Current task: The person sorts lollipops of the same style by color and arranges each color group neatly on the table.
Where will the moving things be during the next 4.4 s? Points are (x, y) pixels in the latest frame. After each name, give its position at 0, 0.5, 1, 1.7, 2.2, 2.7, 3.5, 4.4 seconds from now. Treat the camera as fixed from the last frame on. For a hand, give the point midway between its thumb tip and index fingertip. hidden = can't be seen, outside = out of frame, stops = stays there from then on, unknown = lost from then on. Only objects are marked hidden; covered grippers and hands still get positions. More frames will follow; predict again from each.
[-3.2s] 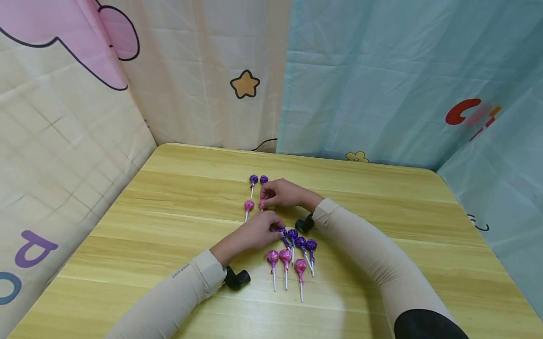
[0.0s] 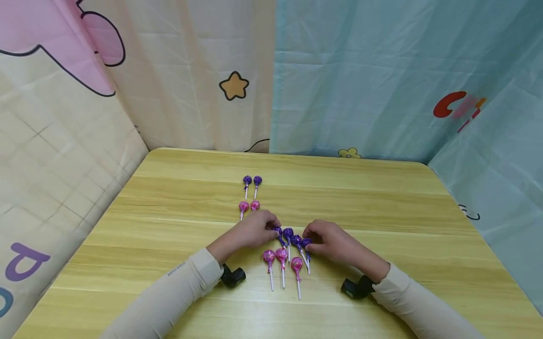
purple lollipop: (281, 236) (277, 221) (268, 187) stops
left hand: (277, 234) (273, 216) (266, 182) (267, 178) (268, 178) (266, 180) (259, 178) (257, 178)

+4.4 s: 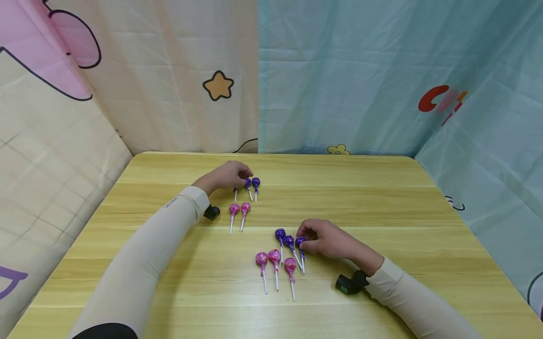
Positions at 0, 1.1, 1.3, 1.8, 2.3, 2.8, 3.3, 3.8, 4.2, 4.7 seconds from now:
purple lollipop: (302, 249) (302, 244) (301, 238) (296, 220) (283, 203) (269, 189) stops
left hand: (246, 180) (248, 178) (252, 183) (258, 210) (262, 251) (262, 264) stops
right hand: (297, 244) (297, 238) (297, 232) (291, 214) (279, 196) (266, 184) stops

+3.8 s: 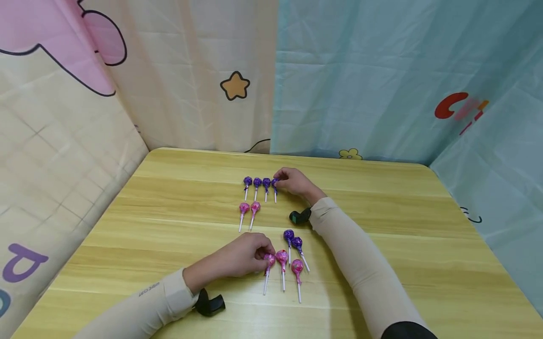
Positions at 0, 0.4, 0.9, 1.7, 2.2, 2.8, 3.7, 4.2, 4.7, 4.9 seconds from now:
pink lollipop: (268, 267) (269, 268) (269, 268) (270, 266) (271, 265) (271, 249) (267, 208) stops
left hand: (269, 264) (270, 264) (269, 264) (271, 262) (272, 262) (271, 244) (267, 205) (268, 202) stops
right hand: (273, 182) (273, 182) (272, 182) (273, 181) (274, 179) (276, 179) (289, 186) (293, 214) (296, 241) (297, 251)

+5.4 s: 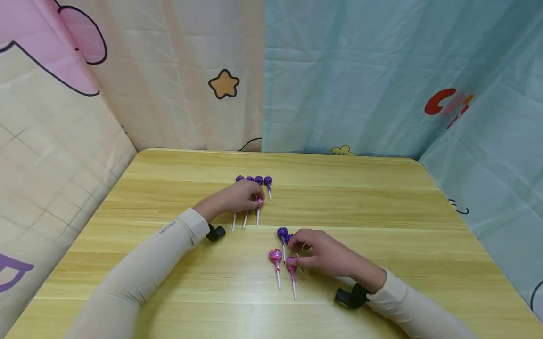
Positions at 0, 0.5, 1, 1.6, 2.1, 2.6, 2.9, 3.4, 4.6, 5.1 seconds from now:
purple lollipop: (294, 248) (294, 248) (294, 248) (294, 249) (293, 249) (293, 248) (293, 247) (294, 242) (286, 190) (278, 186)
pink lollipop: (259, 208) (259, 209) (258, 213) (256, 219) stops
left hand: (261, 204) (260, 206) (260, 208) (262, 206) (268, 215) (275, 245) (277, 258) (276, 260) (274, 263) (274, 264)
right hand: (287, 259) (291, 248) (288, 242) (287, 244) (287, 244) (287, 243) (288, 243) (289, 235) (282, 184) (276, 179)

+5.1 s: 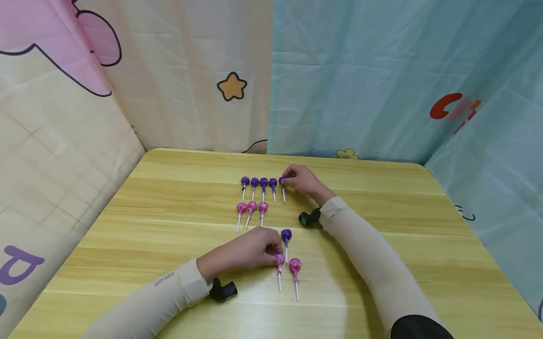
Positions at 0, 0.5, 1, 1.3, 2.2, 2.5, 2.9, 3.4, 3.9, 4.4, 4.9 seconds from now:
pink lollipop: (279, 266) (280, 267) (280, 267) (279, 267) (275, 229) (275, 215) (273, 212) stops
left hand: (279, 263) (279, 263) (279, 263) (279, 263) (275, 223) (277, 209) (275, 205) (275, 207) (274, 208) (274, 208) (275, 203)
right hand: (281, 180) (280, 181) (280, 182) (280, 180) (287, 181) (298, 183) (303, 206) (291, 243) (291, 256) (289, 268) (290, 268)

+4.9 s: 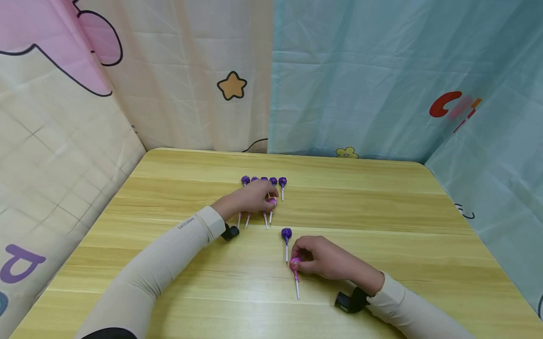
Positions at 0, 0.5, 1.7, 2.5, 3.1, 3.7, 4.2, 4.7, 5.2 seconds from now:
pink lollipop: (296, 272) (297, 269) (297, 270) (297, 272) (301, 212) (288, 203) (283, 209) stops
left hand: (275, 202) (275, 203) (286, 218) (287, 236) (287, 237) (286, 240) (286, 244) (287, 244) (287, 232)
right hand: (291, 266) (293, 264) (293, 265) (291, 264) (299, 207) (286, 198) (282, 206) (283, 203) (298, 201)

